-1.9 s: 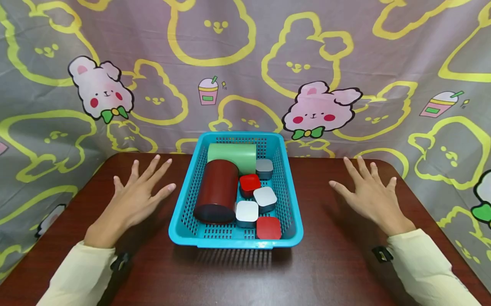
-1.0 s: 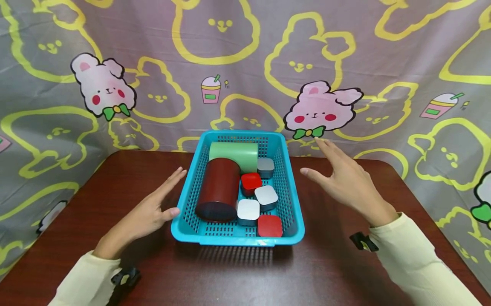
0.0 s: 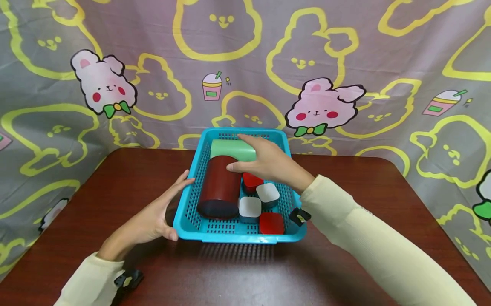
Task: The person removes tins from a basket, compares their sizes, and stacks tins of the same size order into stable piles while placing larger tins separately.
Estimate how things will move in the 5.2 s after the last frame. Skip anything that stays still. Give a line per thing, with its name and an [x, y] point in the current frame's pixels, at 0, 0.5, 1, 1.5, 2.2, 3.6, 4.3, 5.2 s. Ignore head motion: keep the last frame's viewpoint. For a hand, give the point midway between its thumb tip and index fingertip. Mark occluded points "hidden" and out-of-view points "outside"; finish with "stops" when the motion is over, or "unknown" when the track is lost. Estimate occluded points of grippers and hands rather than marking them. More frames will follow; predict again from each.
dark red cylindrical tin: [220, 187] [220, 187] [220, 187] [218, 188] [219, 189] [221, 184] [225, 170] [275, 137]
right hand: [233, 150] [215, 158] [207, 169] [205, 170] [205, 169] [205, 161] [209, 149] [262, 124]

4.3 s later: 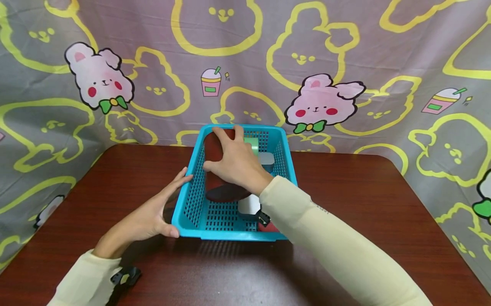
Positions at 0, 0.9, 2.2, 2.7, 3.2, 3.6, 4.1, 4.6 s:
dark red cylindrical tin: [226, 166] [276, 132] [318, 139] [315, 146] stops
right hand: [208, 144] [262, 119] [310, 125] [307, 134] [306, 135] [308, 135] stops

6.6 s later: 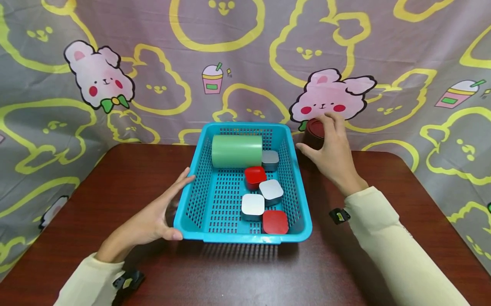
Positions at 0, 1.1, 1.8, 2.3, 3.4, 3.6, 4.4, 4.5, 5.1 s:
small silver square tin: [252, 207] [252, 207] [252, 207] [252, 207] [251, 207] [250, 204] [259, 182] [264, 180] [301, 167]
right hand: [309, 130] [255, 173] [247, 193] [245, 204] [246, 206] [244, 205] [257, 182] [261, 178] [299, 165]

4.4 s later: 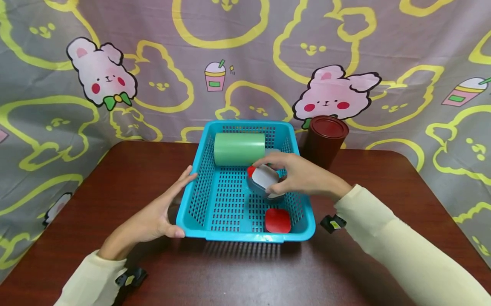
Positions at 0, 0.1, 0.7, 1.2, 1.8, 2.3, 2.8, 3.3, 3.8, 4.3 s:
small silver square tin: [262, 180] [267, 179] [305, 165] [338, 162] [360, 158] [363, 160] [360, 166] stops
right hand: [260, 180] [264, 177] [302, 163] [335, 158] [356, 150] [362, 153] [360, 158] [360, 159] [360, 158] [365, 151]

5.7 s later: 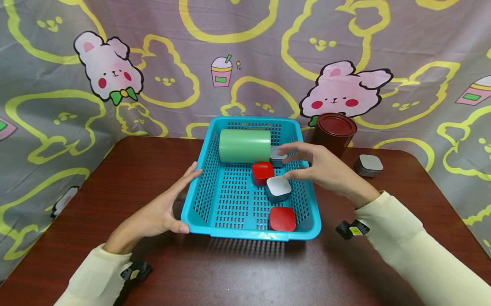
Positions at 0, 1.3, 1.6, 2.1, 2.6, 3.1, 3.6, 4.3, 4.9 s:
small silver square tin: [278, 189] [275, 188] [272, 191] [268, 192] [268, 192] [265, 187] [268, 180] [303, 168] [359, 161]
right hand: [281, 164] [267, 178] [266, 180] [262, 185] [262, 186] [262, 183] [266, 177] [301, 166] [359, 157]

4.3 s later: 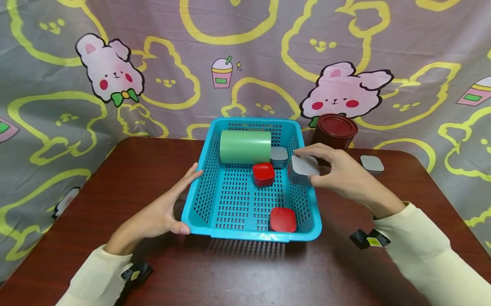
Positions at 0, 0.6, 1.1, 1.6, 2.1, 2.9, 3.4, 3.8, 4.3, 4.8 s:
small silver square tin: [303, 169] [359, 162] [380, 159] [378, 157] [377, 157] [376, 157] [376, 157] [376, 157] [376, 157] hidden
right hand: [302, 167] [359, 158] [380, 156] [378, 154] [376, 155] [375, 153] [381, 147] [383, 144] [362, 140] [315, 156]

